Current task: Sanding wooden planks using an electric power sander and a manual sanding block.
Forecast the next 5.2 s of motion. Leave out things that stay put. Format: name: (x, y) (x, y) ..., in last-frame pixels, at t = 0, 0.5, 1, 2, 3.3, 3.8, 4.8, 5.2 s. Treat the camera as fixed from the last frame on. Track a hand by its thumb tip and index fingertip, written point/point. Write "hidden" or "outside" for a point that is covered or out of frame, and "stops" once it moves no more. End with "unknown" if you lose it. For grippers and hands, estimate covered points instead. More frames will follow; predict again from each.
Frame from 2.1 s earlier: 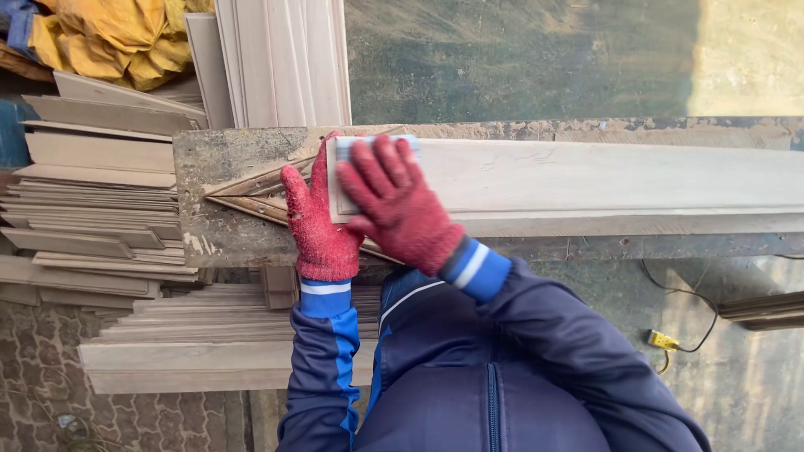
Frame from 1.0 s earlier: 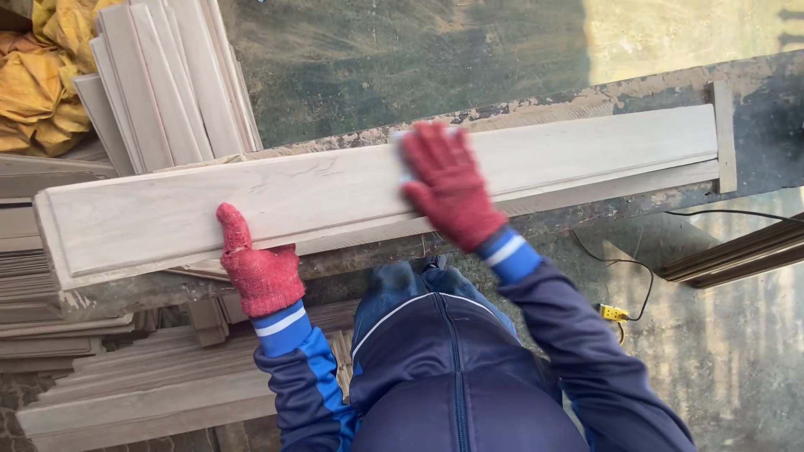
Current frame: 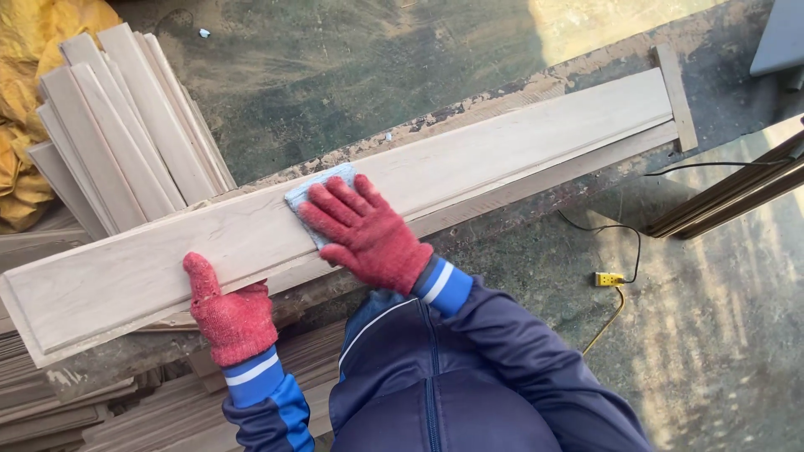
long pale wooden plank: (381, 197) (380, 193) (398, 191) (409, 215) (395, 226) (398, 242) (422, 234) (427, 222)
light blue sanding pad: (320, 197) (299, 199) (570, 121) (640, 77) (595, 110) (528, 165) (637, 134) (649, 120)
left hand: (190, 265)/(194, 254) (208, 264)/(216, 255) (278, 253)/(287, 227) (355, 253)/(343, 255) (335, 284)/(307, 285) (344, 293)/(326, 292) (362, 282)/(343, 280) (365, 265)/(343, 266)
right hand: (329, 245)/(315, 196) (302, 255)/(286, 206) (563, 136)/(574, 104) (629, 98)/(633, 69) (588, 136)/(595, 99) (540, 194)/(530, 156) (642, 147)/(627, 129) (645, 145)/(647, 121)

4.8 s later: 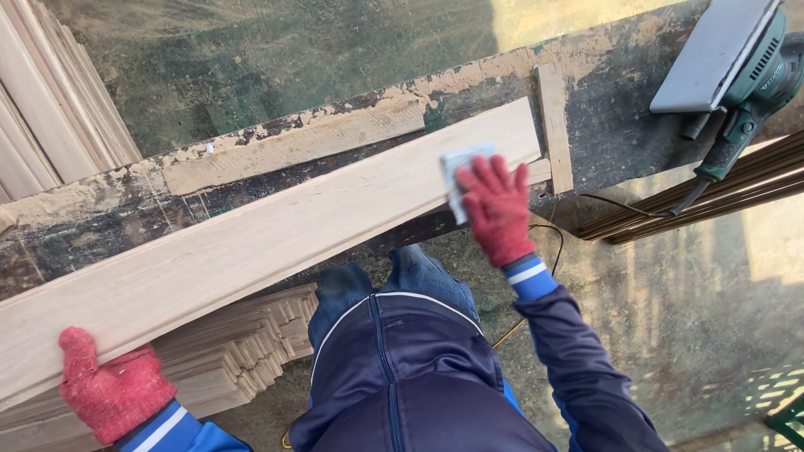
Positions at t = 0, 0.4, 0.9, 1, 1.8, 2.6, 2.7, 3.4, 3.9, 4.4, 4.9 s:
long pale wooden plank: (211, 266) (214, 254) (203, 230) (202, 228) (201, 232) (191, 244) (200, 241) (182, 250) stops
light blue sanding pad: (466, 176) (495, 156) (497, 135) (456, 149) (426, 159) (259, 242) (273, 231) (392, 178) (390, 172) (359, 179) (353, 192)
left hand: (70, 343)/(73, 328) (68, 326)/(67, 314) (56, 296)/(63, 285) (54, 293)/(65, 285) (66, 294)/(82, 285) (94, 292)/(92, 296) (101, 292)/(100, 298) (112, 286)/(115, 294) (106, 283)/(110, 291) (113, 277)/(120, 286) (112, 280)/(118, 286)
right hand: (465, 193)/(461, 167) (491, 182)/(489, 158) (479, 159)/(484, 141) (438, 172)/(437, 160) (418, 187)/(415, 167) (297, 259)/(261, 233) (310, 256)/(266, 231) (378, 205)/(375, 187) (376, 197)/(373, 182) (345, 211)/(338, 196) (339, 222)/(329, 206)

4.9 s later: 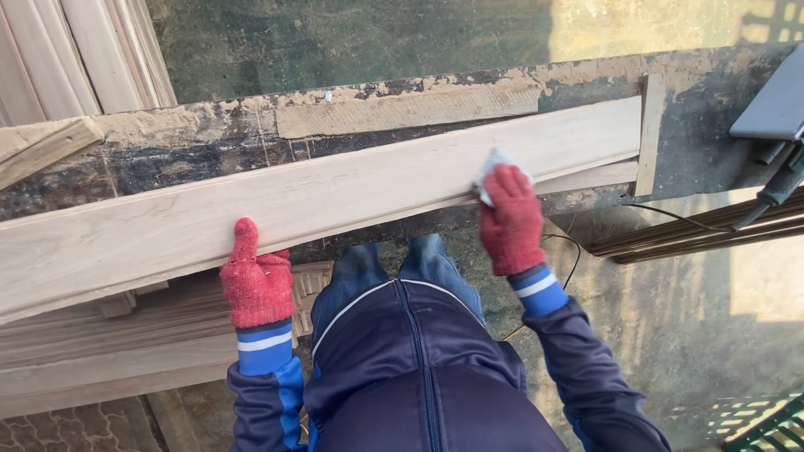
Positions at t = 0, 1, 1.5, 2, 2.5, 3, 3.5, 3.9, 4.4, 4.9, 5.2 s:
long pale wooden plank: (304, 201) (286, 209) (289, 214) (293, 220) (299, 210) (264, 211) (268, 205) (264, 205) (257, 217) (283, 214) (274, 230)
light blue sanding pad: (496, 175) (604, 131) (554, 120) (529, 140) (557, 146) (455, 183) (410, 191) (347, 202) (351, 199) (453, 175) (556, 150)
left hand: (245, 221)/(234, 229) (154, 266)/(180, 259) (171, 272)/(171, 266) (187, 267)/(182, 257) (193, 252)/(186, 246) (215, 236)/(208, 237) (215, 229)/(208, 233) (202, 234)/(197, 240) (194, 246)/(184, 246) (173, 267)/(171, 256) (156, 295)/(163, 290)
right hand: (472, 201)/(470, 183) (574, 147)/(581, 135) (525, 138)/(532, 123) (499, 165)/(509, 139) (524, 173)/(535, 149) (445, 221)/(428, 196) (404, 225)/(384, 206) (373, 220)/(331, 209) (373, 230)/(343, 206) (451, 210)/(452, 170) (524, 183)/(535, 152)

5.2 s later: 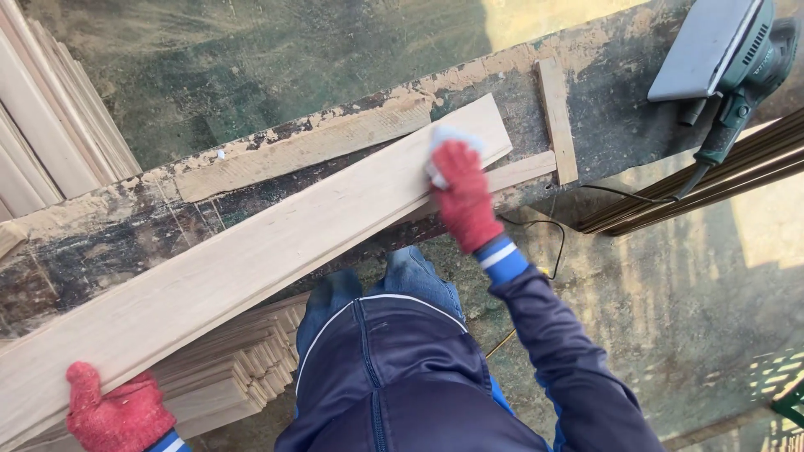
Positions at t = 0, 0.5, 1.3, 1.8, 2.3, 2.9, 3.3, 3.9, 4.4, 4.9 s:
long pale wooden plank: (201, 284) (198, 292) (173, 312) (247, 261) (196, 270) (211, 258) (239, 246) (253, 240) (192, 276) (192, 282)
light blue sanding pad: (451, 148) (417, 180) (162, 350) (365, 204) (354, 209) (319, 232) (390, 196) (412, 192) (446, 97) (187, 250)
left hand: (75, 378)/(89, 369) (102, 368)/(109, 360) (143, 349)/(139, 349) (169, 319)/(173, 311) (223, 224)/(194, 219) (280, 188)/(250, 170) (282, 190)/(255, 171) (281, 198)/(257, 177) (224, 235)/(170, 249) (224, 288)/(168, 288)
right hand: (430, 189)/(430, 155) (425, 206)/(422, 195) (173, 350)/(176, 341) (377, 221)/(370, 214) (365, 221)/(355, 213) (335, 231)/(331, 226) (392, 205)/(389, 196) (423, 183)/(418, 182) (460, 117)/(461, 115) (202, 262)/(204, 259)

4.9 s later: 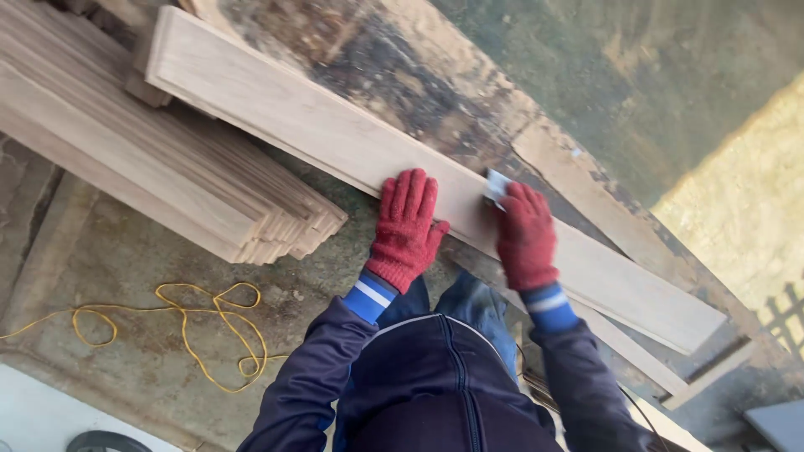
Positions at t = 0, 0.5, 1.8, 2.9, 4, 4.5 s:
long pale wooden plank: (440, 192) (399, 179) (368, 145) (365, 153) (441, 189) (450, 195)
light blue sanding pad: (499, 188) (305, 97) (376, 112) (203, 36) (502, 188) (430, 158)
left hand: (446, 220)/(427, 178) (415, 202)/(402, 165) (378, 167)/(333, 125) (375, 170)/(344, 129) (402, 174)/(343, 122) (391, 199)/(359, 133)
right hand: (496, 208)/(502, 210) (303, 123)/(316, 122) (367, 121)/(374, 113) (198, 38)/(210, 28) (494, 193)/(496, 182) (426, 175)/(428, 149)

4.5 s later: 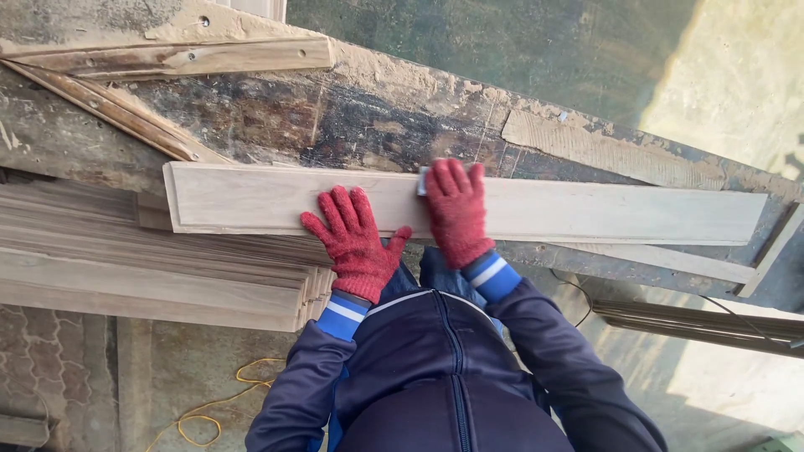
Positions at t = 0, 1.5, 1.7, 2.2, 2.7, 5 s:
long pale wooden plank: (459, 207) (461, 206) (467, 206) (487, 204) (500, 212) (502, 288)
light blue sanding pad: (426, 182) (413, 184) (554, 183) (609, 187) (672, 199) hidden
left hand: (408, 231)/(356, 191) (408, 229)/(357, 191) (408, 231)/(359, 189) (409, 230)/(367, 191) (524, 228)/(500, 184) (337, 327)/(323, 314)
right hand: (429, 197)/(421, 176) (427, 197)/(422, 177) (538, 194)/(542, 177) (601, 197)/(607, 181) (663, 209)/(670, 194) unknown

